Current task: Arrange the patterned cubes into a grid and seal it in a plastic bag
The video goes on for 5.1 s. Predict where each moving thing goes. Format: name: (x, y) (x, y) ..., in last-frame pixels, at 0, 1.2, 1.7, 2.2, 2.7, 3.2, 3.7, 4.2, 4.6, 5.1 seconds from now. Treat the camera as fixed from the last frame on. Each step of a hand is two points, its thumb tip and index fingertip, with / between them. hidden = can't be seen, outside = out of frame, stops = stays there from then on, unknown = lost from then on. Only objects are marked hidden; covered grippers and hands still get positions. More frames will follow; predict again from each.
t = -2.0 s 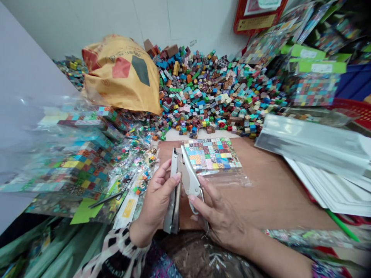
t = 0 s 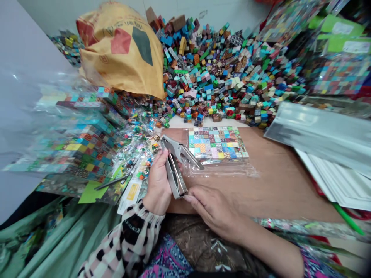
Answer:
silver metal plier stapler: (177, 164) (191, 176) (190, 172) (189, 168) (190, 171) (193, 179) (197, 181) (187, 189) (185, 187) (181, 199)
left hand: (169, 150)/(170, 152) (190, 163)/(188, 151) (185, 158)/(183, 148) (184, 155)/(180, 146) (185, 159)/(184, 150) (192, 166)/(191, 153) (198, 167)/(197, 154) (189, 164)/(201, 168) (177, 187)/(180, 175) (178, 188)/(174, 185)
right hand: (187, 198)/(191, 210) (220, 186)/(209, 165) (204, 208)/(207, 169) (201, 204)/(208, 169) (200, 214)/(207, 169) (224, 174)/(216, 151) (217, 173)/(205, 161) (206, 176)/(193, 173) (193, 209)/(187, 195) (181, 199)/(179, 201)

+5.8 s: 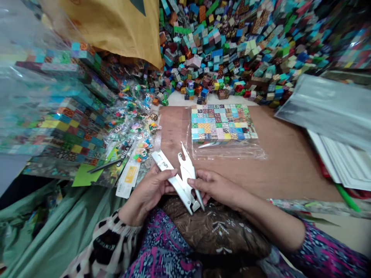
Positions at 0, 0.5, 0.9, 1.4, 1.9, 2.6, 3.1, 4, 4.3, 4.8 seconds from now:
silver metal plier stapler: (182, 180) (182, 170) (186, 165) (187, 165) (187, 166) (189, 166) (190, 167) (185, 165) stops
left hand: (180, 171)/(176, 165) (174, 163)/(172, 161) (175, 159)/(173, 158) (178, 161)/(178, 159) (189, 169)/(186, 163) (193, 169)/(186, 164) (196, 170)/(187, 164) (170, 153)/(178, 147) stops
right hand: (183, 183)/(182, 183) (197, 169)/(199, 181) (201, 180)/(202, 195) (202, 179)/(204, 193) (197, 183)/(205, 198) (204, 185)/(210, 198) (205, 188)/(213, 201) (194, 194)/(190, 192) (195, 192)/(189, 194) (197, 187)/(200, 202)

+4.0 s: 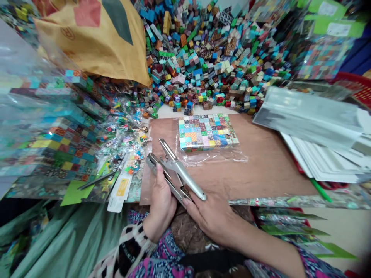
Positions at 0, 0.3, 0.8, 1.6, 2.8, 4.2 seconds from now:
right hand: (183, 200)/(181, 199) (184, 198)/(180, 201) (186, 194)/(190, 208) (187, 194)/(189, 205) (193, 195)/(187, 196) (197, 182)/(194, 192)

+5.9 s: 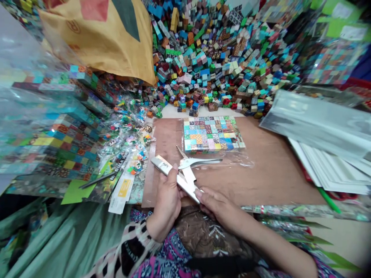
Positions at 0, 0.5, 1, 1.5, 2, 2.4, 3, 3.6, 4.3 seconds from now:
silver metal plier stapler: (183, 171) (182, 171) (183, 175) (180, 173) (179, 172) (180, 172) (181, 172) (182, 173) (188, 181)
left hand: (182, 163)/(175, 169) (179, 163)/(174, 171) (168, 162)/(180, 160) (167, 161)/(177, 158) (164, 160)/(173, 155) (165, 160)/(175, 154) (165, 160)/(172, 155) (163, 160)/(167, 152) (178, 171)/(177, 164)
right hand: (196, 190)/(199, 205) (197, 189)/(200, 203) (192, 202)/(190, 206) (190, 198)/(184, 202) (190, 195)/(181, 194) (190, 197)/(184, 198) (194, 188)/(197, 199) (194, 195)/(196, 204) (211, 196)/(202, 200)

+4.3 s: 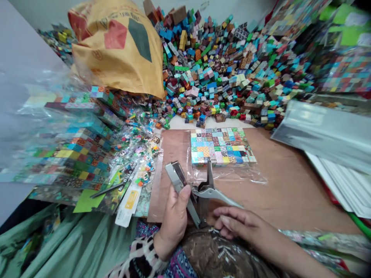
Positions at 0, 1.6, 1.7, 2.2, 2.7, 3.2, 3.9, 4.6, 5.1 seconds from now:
silver metal plier stapler: (196, 196) (211, 203) (212, 204) (208, 199) (207, 201) (209, 201) (215, 203) (192, 191) (191, 191)
left hand: (185, 185)/(184, 177) (194, 200)/(195, 184) (197, 203)/(198, 184) (207, 213)/(216, 197) (216, 221)/(220, 198) (221, 221)/(222, 205) (200, 190)/(195, 181) (183, 179)/(176, 171) (172, 177)/(172, 178)
right hand: (220, 216)/(211, 218) (220, 213)/(215, 193) (219, 209)/(217, 189) (214, 209)/(205, 196) (215, 210)/(208, 206) (215, 208)/(216, 213) (237, 206)/(228, 176) (216, 197)/(209, 198) (208, 168)/(207, 167)

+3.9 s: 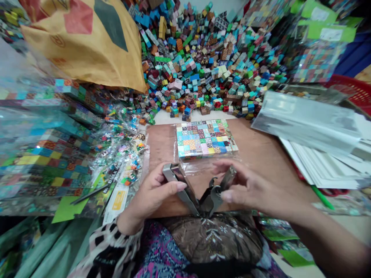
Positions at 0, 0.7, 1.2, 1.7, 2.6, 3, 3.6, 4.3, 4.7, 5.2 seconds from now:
silver metal plier stapler: (200, 193) (179, 185) (179, 185) (181, 176) (181, 182) stops
left hand: (185, 183)/(180, 175) (168, 175)/(162, 167) (159, 174)/(159, 174) (160, 173)/(159, 174) (190, 194)/(183, 193) (191, 192)/(185, 190) (191, 192)/(184, 190) (189, 198)/(183, 194) (189, 200)/(184, 191) (189, 200)/(184, 189)
right hand: (219, 194)/(211, 166) (202, 188)/(197, 190) (193, 161)/(192, 161) (198, 192)/(205, 211) (194, 198)/(200, 217) (198, 197)/(202, 217) (195, 204)/(197, 219) (195, 213)/(192, 218) (195, 215)/(194, 219) (197, 217)/(196, 216)

